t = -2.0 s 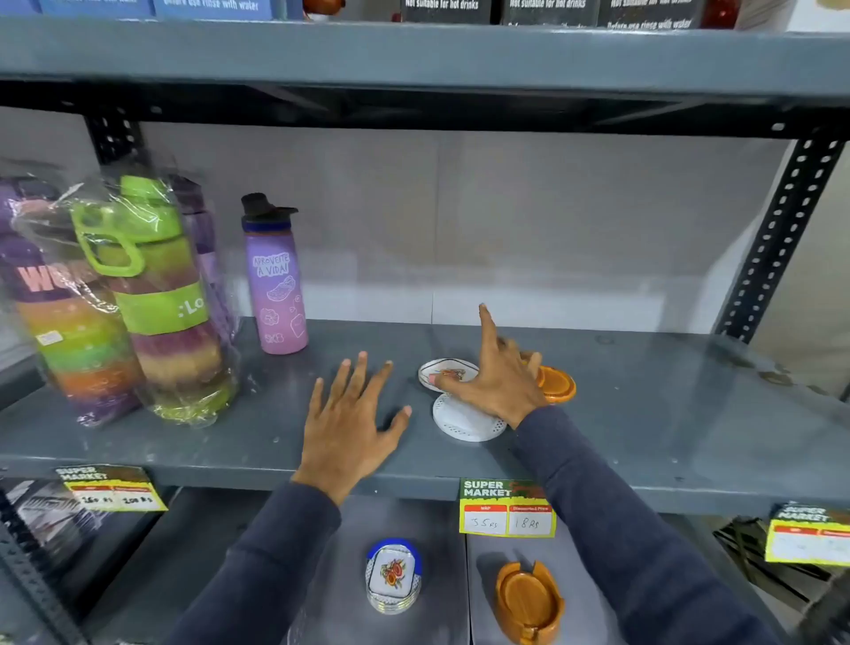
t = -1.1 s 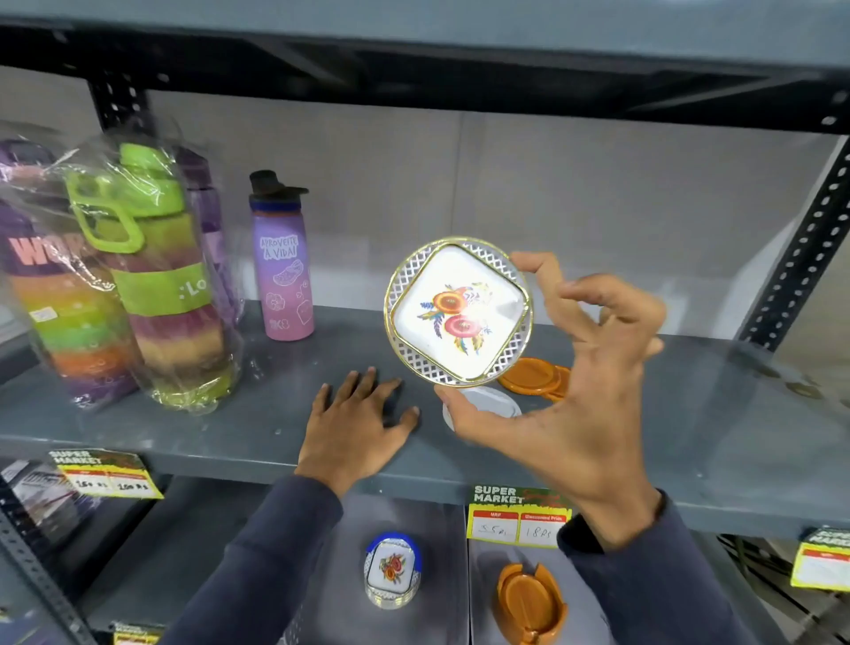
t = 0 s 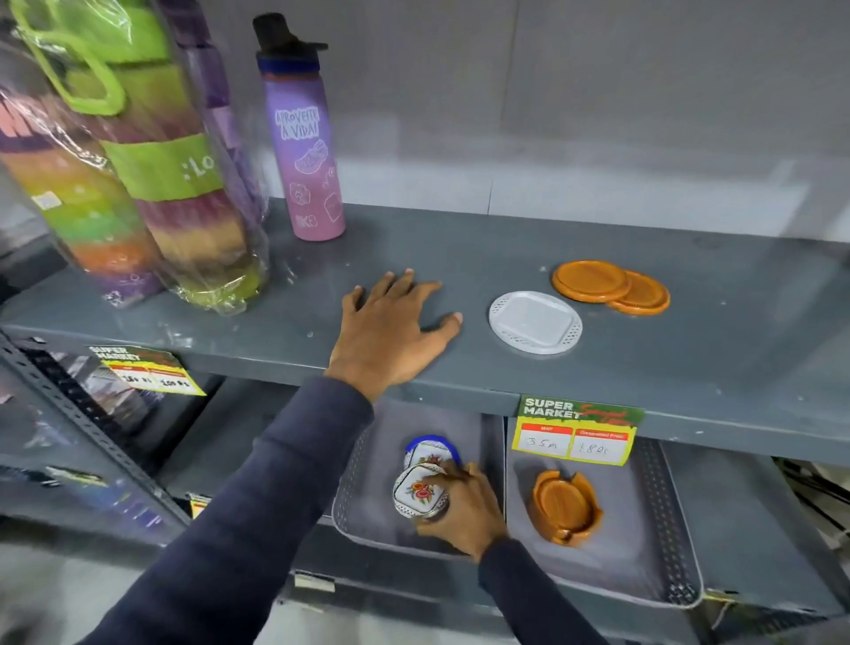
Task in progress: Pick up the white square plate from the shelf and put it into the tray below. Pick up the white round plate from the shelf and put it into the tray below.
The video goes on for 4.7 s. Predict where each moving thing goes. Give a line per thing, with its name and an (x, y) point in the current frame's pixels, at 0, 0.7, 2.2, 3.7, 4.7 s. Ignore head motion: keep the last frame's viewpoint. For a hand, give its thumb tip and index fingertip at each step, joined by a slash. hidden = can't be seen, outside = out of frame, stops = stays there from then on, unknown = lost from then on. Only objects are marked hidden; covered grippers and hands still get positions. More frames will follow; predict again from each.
white floral plate with gold rim: (421, 491) (431, 465) (431, 467) (431, 467) hidden
white round lattice-edged plate: (535, 322) (535, 322) (559, 233) (437, 488) (427, 471)
right hand: (411, 527)/(422, 476) (421, 499)/(432, 447) (507, 325)/(688, 204) (454, 481)/(427, 496) (438, 479)/(432, 482)

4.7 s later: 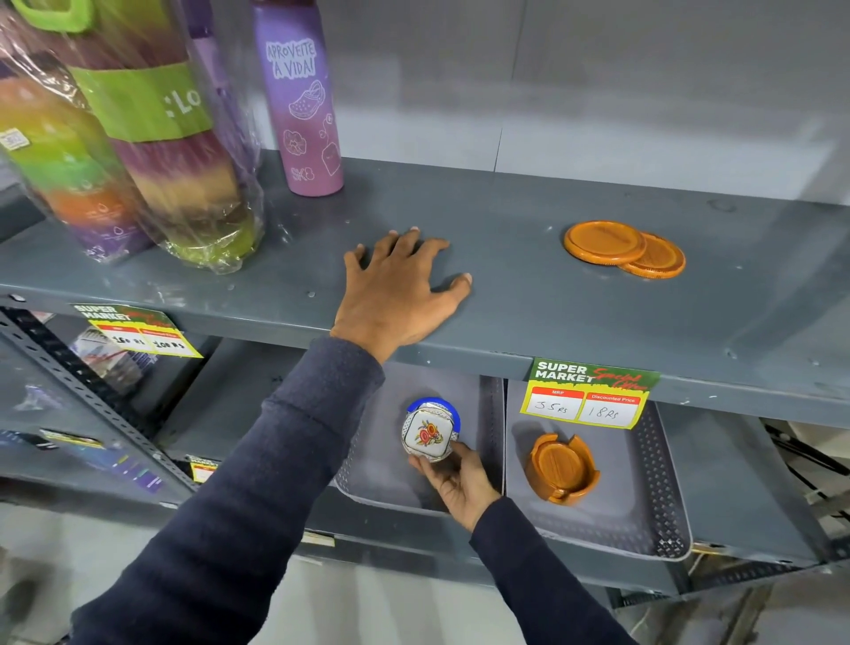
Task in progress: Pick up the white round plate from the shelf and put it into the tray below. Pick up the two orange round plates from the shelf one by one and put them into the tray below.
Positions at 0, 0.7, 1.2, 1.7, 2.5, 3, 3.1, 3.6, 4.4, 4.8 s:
orange round plate: (604, 242) (604, 242) (604, 242) (604, 242) (612, 196) (811, 106) (752, 191) (607, 483) (564, 465) (599, 479)
right hand: (439, 442)/(432, 445) (418, 460)/(442, 386) (423, 435)/(436, 383) (513, 289)/(535, 255) (572, 233)/(667, 161) (649, 272)/outside (641, 319)/outside (588, 550)/(614, 475) (553, 480)/(564, 465) (626, 436)/(619, 435)

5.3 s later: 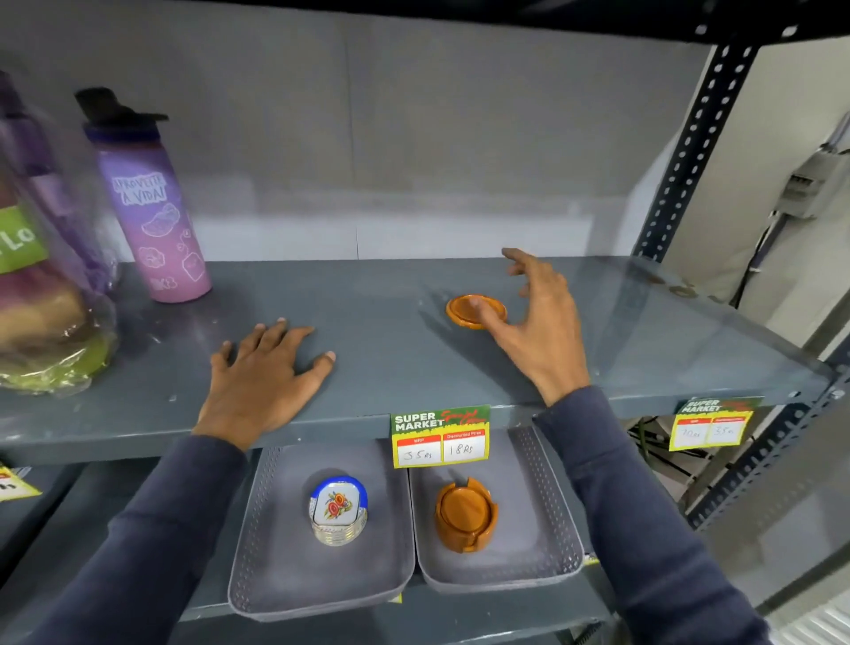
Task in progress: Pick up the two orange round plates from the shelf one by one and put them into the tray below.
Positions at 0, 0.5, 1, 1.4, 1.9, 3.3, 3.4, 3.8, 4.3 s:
orange round plate: (475, 311) (475, 302) hidden (486, 388) (484, 518) (466, 508) stops
right hand: (476, 300)/(505, 256) (457, 315)/(496, 269) (447, 348)/(594, 172) (475, 470)/(506, 342) (474, 553)/(483, 503) (461, 534)/(464, 501) (464, 533)/(465, 504) (471, 528)/(464, 507) (481, 552)/(458, 482)

